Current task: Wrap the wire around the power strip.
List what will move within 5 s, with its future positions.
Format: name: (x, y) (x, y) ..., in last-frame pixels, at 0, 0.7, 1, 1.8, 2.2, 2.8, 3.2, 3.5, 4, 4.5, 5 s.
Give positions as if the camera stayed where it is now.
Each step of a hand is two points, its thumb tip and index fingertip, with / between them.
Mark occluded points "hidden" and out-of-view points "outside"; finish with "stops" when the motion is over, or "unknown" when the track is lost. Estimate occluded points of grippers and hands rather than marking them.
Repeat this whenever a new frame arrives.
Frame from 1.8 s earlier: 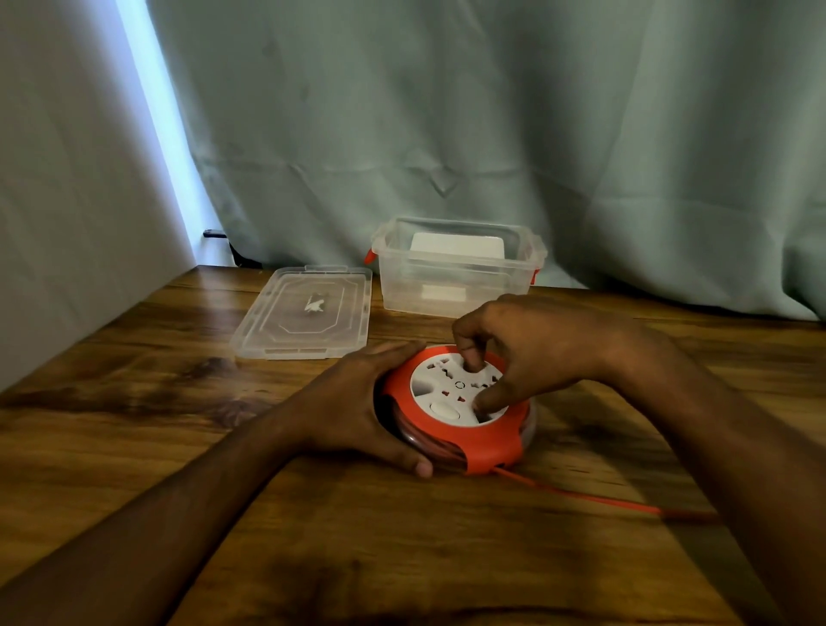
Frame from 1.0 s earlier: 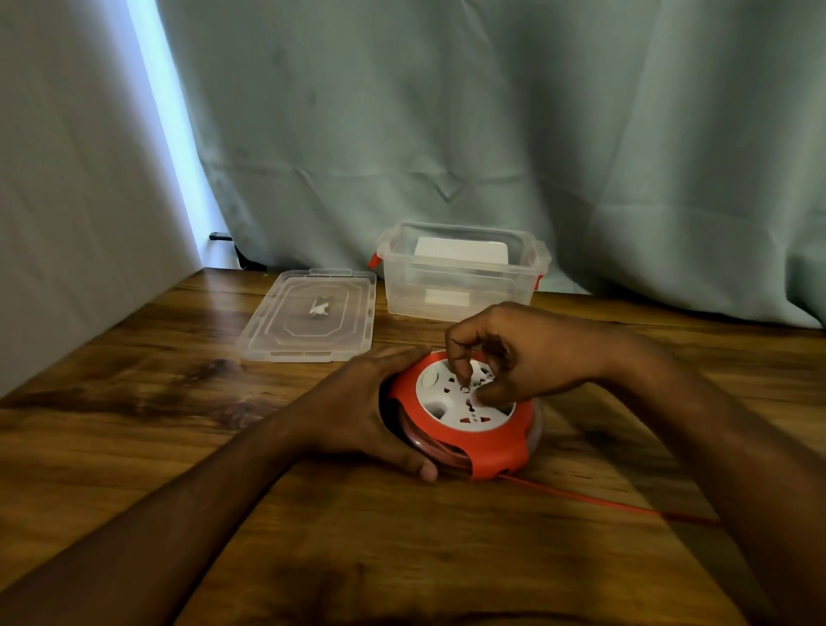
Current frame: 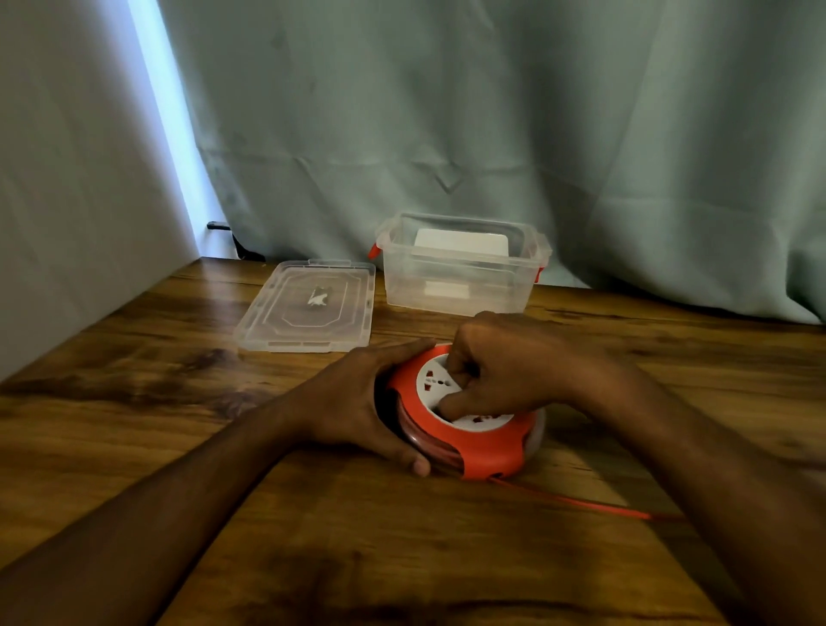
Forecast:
right hand: (431, 404)/(467, 390) (491, 403)/(437, 345) (474, 416)/(449, 346) (491, 390)/(451, 365) (492, 408)/(449, 332) (447, 413)/(479, 386) (449, 389)/(445, 374) (491, 404)/(449, 364) (457, 413)/(486, 382) (421, 383)/(443, 376) (485, 397)/(452, 355)

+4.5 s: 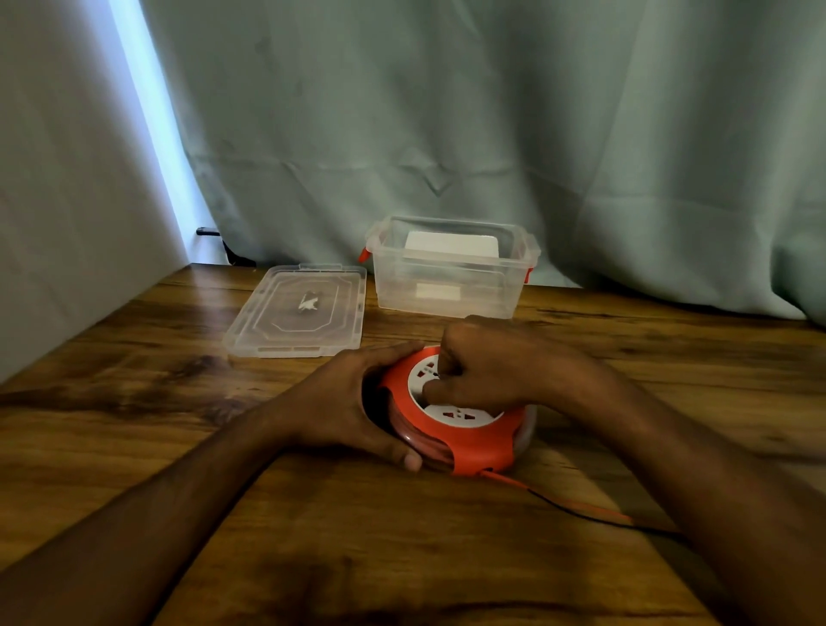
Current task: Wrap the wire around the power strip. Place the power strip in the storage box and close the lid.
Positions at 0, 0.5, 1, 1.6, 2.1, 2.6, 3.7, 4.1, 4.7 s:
red and white round power strip reel: (458, 410) (458, 410) (456, 411) (455, 413) (453, 410) (461, 412) (479, 471) stops
clear plastic storage box with red latches: (450, 267) (450, 267) (450, 267) (450, 267) (450, 267) (450, 267) (450, 267) (450, 267) (464, 329)
left hand: (413, 464)/(429, 340) (412, 466)/(428, 341) (411, 470)/(425, 344) (407, 470)/(423, 345) (415, 468)/(428, 346) (412, 468)/(427, 343) (398, 500)/(447, 371) (413, 256)/(392, 230) (405, 352)/(381, 270)
right hand: (413, 386)/(435, 378) (477, 399)/(443, 357) (467, 414)/(466, 366) (447, 418)/(504, 391) (421, 395)/(480, 392) (477, 419)/(461, 363) (459, 433)/(479, 438) (517, 233)/(549, 225) (564, 312)/(571, 284)

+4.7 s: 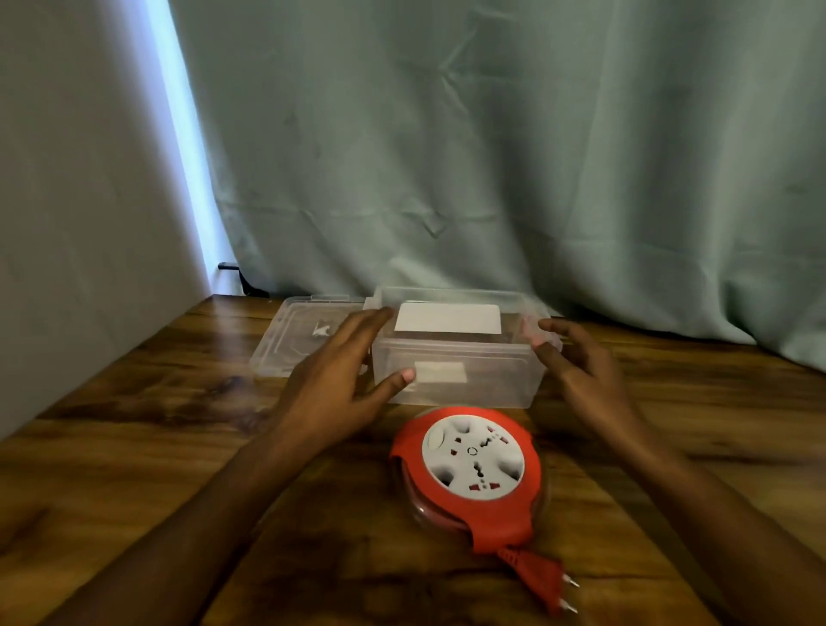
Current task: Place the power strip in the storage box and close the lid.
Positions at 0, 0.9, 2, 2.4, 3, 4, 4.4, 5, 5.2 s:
red and white round power strip reel: (471, 475) (483, 447) (431, 348) (441, 352) stops
clear plastic box lid: (307, 334) (307, 334) (307, 334) (307, 334) (276, 227) (446, 316) stops
left hand: (412, 369)/(391, 304) (383, 375)/(358, 311) (378, 368)/(358, 308) (328, 378)/(331, 348) (190, 181)/(211, 200) (421, 305)/(395, 265) (464, 318)/(452, 291) (472, 329)/(462, 296) (472, 329)/(462, 296)
right hand: (538, 338)/(545, 315) (516, 444)/(499, 389) (453, 339)/(454, 301) (526, 315)/(542, 306) (538, 321)/(543, 305) (528, 320)/(524, 310) (540, 325)/(553, 308) (529, 328)/(546, 331) (534, 328)/(540, 320)

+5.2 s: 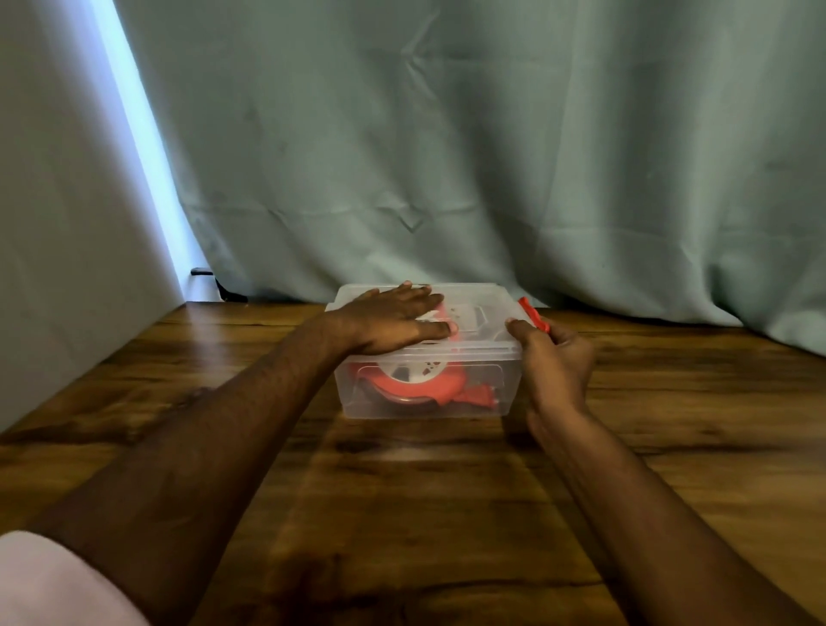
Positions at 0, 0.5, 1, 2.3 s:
clear plastic storage box with red latches: (426, 363) (424, 360) (424, 361) (428, 299)
clear plastic box lid: (426, 318) (423, 319) (424, 320) (427, 266)
left hand: (449, 326)/(439, 292) (363, 269)/(359, 273) (348, 301)/(331, 319) (413, 310)/(383, 265)
right hand: (513, 322)/(519, 314) (525, 318)/(527, 308) (525, 323)/(528, 320) (464, 291)/(478, 271)

